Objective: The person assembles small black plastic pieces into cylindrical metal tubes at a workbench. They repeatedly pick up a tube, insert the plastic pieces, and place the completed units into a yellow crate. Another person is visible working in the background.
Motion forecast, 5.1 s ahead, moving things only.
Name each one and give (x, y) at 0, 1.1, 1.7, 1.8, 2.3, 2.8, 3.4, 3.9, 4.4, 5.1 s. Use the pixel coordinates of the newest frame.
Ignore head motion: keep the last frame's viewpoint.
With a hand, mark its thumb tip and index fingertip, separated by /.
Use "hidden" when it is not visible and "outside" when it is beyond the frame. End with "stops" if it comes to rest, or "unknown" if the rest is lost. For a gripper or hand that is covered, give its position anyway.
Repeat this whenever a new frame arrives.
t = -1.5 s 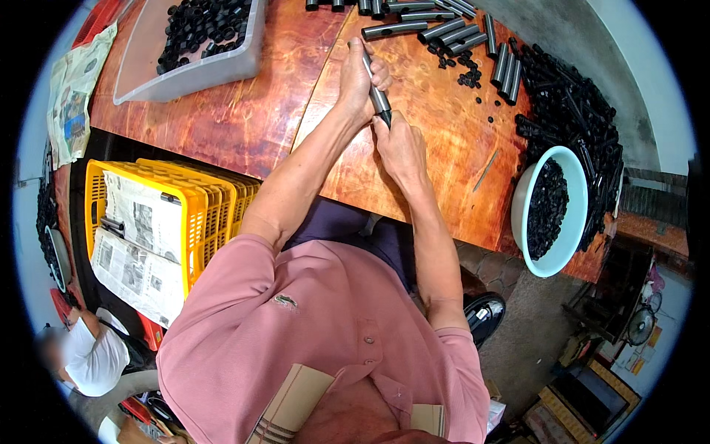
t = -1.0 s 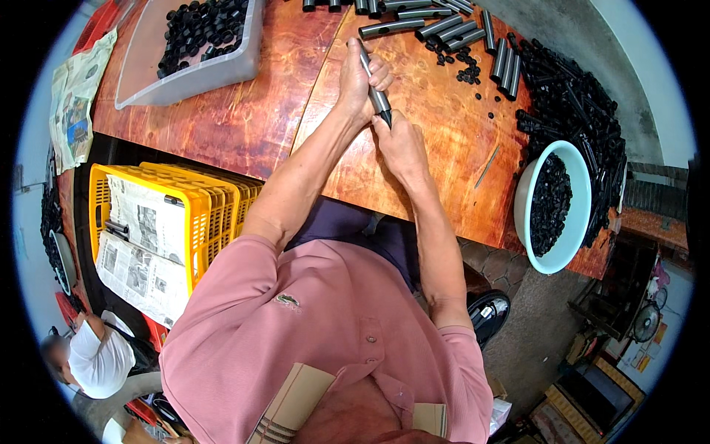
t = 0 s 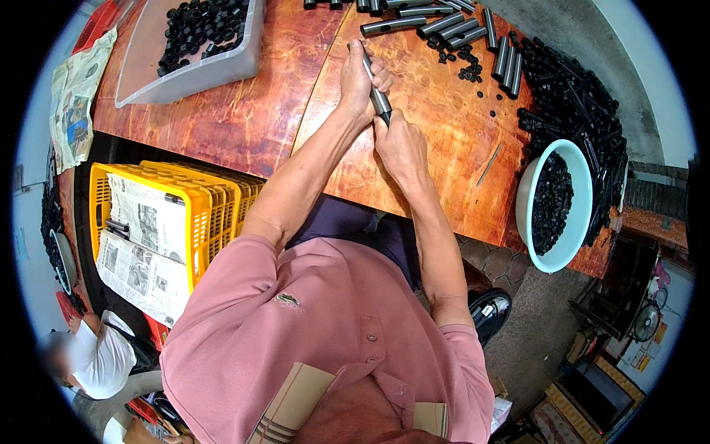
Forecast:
grey metal tube with black insert: (375, 85) (393, 94) (386, 85) (382, 80) (400, 83) (402, 84) (399, 93) (414, 106) (417, 110) (422, 117)
thin metal pick tool: (488, 165) (488, 165) (488, 165) (488, 165) (488, 165) (488, 165) (492, 160) (482, 145) (461, 136) (491, 128)
left hand: (352, 41)/(370, 55) (367, 52)/(396, 64) (362, 47)/(386, 53) (363, 46)/(385, 51) (377, 50)/(404, 56) (387, 54)/(408, 54) (400, 68)/(417, 79) (418, 87)/(431, 90) (422, 89)/(434, 91) (427, 95)/(442, 100)
right hand: (376, 120)/(392, 125) (443, 99)/(421, 92) (420, 96)/(414, 95) (388, 115)/(395, 108) (399, 116)/(416, 113) (395, 117)/(415, 113) (473, 155)/(484, 154) (483, 154)/(484, 159) (463, 136)/(459, 128) (488, 124)/(481, 118)

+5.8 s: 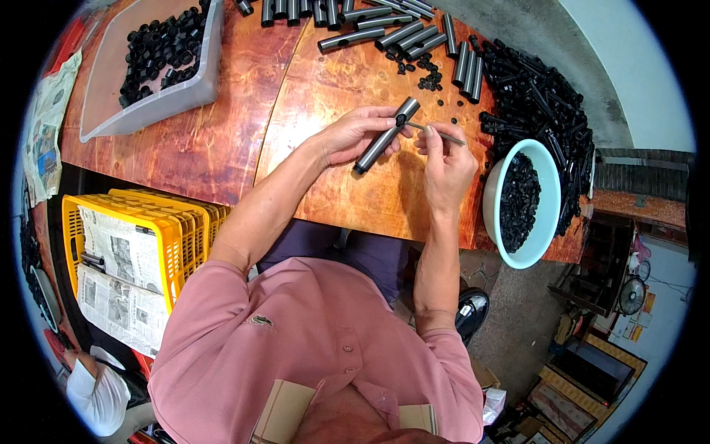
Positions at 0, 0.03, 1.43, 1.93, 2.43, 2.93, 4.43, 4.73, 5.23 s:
grey metal tube with black insert: (385, 135) (385, 136) (379, 131) (381, 132) (382, 133) (383, 133) (375, 120) (374, 118) (351, 109)
thin metal pick tool: (435, 132) (435, 132) (422, 135) (426, 142) (432, 138) (418, 136) (465, 158) stops
left hand: (394, 117)/(409, 119) (395, 118)/(409, 119) (387, 108)/(401, 112) (386, 106)/(403, 113) (387, 106)/(401, 111) (388, 109)/(402, 111) (374, 96)/(389, 99) (373, 94)/(385, 92) (340, 72)/(358, 81)
right hand: (429, 129)/(430, 127) (429, 129)/(429, 127) (418, 129)/(415, 129) (420, 135)/(423, 135) (426, 132)/(427, 133) (412, 130)/(416, 128) (462, 160)/(468, 157) (431, 152)/(429, 147) (403, 102)/(379, 97)

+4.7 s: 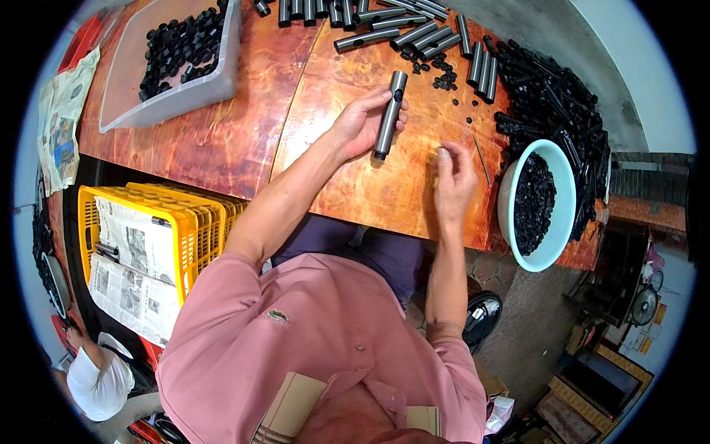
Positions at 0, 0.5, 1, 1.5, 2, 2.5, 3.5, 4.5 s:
grey metal tube with black insert: (389, 115) (367, 107) (350, 100) (367, 106) (368, 106) (360, 96) (365, 86) (372, 88)
left hand: (388, 92)/(401, 91) (356, 70)/(374, 79) (329, 68)/(351, 78) (357, 70)/(388, 70) (358, 71)/(385, 69) (347, 68)/(374, 65) (180, 38)/(184, 33) (168, 88)/(176, 72)
right hand: (446, 150)/(445, 145) (418, 99)/(395, 95) (408, 83)/(387, 82) (412, 99)/(401, 99) (389, 99)/(388, 102) (355, 110)/(369, 100) (362, 102)/(370, 95) (363, 104)/(376, 88)

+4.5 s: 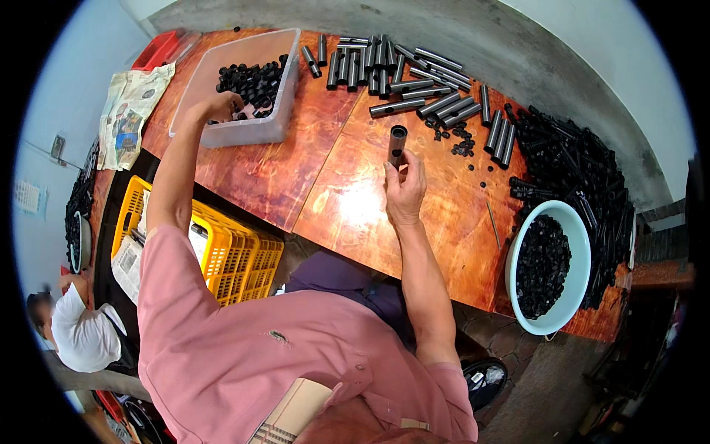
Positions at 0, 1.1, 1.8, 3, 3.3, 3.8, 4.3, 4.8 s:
grey metal tube with black insert: (396, 151) (375, 157) (382, 165) (382, 159) (388, 159) (393, 165) (383, 159) (387, 164)
black plastic end cap: hidden (358, 129) (371, 137) (374, 136) (380, 133) (384, 139) (374, 134) (376, 140)
left hand: (231, 121)/(240, 109) (354, 130)/(359, 122) (373, 127)/(399, 131) (378, 122)/(401, 129) (380, 122)/(396, 131) (388, 125)/(406, 134) (376, 126)/(395, 134) (375, 131)/(391, 147)
right hand: (387, 164)/(399, 151) (377, 173)/(387, 158) (376, 175)/(388, 164) (382, 170)/(381, 176) (386, 167)/(384, 177) (386, 169)/(398, 165) (380, 167)/(380, 178) (382, 172)/(385, 171)

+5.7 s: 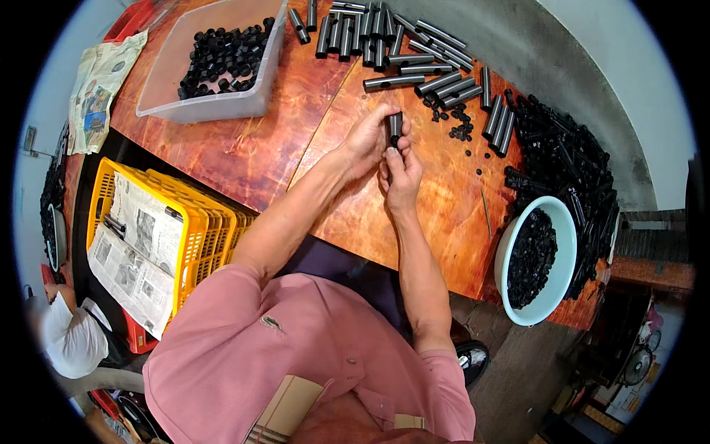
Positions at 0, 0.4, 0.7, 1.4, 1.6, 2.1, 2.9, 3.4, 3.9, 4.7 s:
grey metal tube with black insert: (394, 140) (400, 143) (387, 136) (385, 126) (382, 131) (381, 148) (384, 125) (386, 126) (383, 128) (381, 141)
black plastic end cap: (395, 113) (404, 103) (395, 96) (374, 88) (371, 93) (368, 113) hidden hidden hidden hidden
small black plastic button: hidden hidden hidden hidden hidden hidden hidden (450, 126) (410, 137) (407, 129)
left hand: (395, 106)/(405, 129) (392, 99)/(416, 114) (382, 96)/(404, 109) (370, 86)/(386, 96) (367, 87)/(383, 101) (371, 104)/(378, 121) (373, 87)/(395, 90) (377, 88)/(399, 92) (386, 96)/(400, 95) (407, 131)/(405, 116)
right hand: (389, 148)/(388, 152) (407, 141)/(388, 145) (392, 144)/(377, 137) (407, 142)/(390, 134) (418, 140)/(402, 134) (424, 150)/(411, 143) (443, 116)/(451, 116) (452, 129)/(456, 125) (417, 138)/(417, 132) (413, 136)/(413, 128)

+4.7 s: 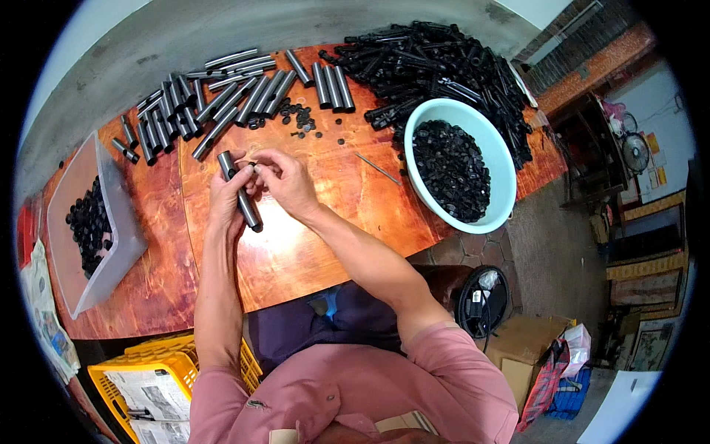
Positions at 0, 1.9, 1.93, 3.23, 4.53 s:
grey metal tube with black insert: (241, 192) (258, 188) (258, 188) (253, 193) (271, 190)
left hand: (252, 166)/(244, 153) (244, 157)/(254, 152) (245, 157)/(254, 151) (243, 163)/(252, 154) (258, 160)/(278, 166)
right hand: (261, 165)/(256, 159) (261, 176)/(257, 161) (262, 175)/(258, 160) (257, 174)/(258, 162) (280, 150)/(279, 140)

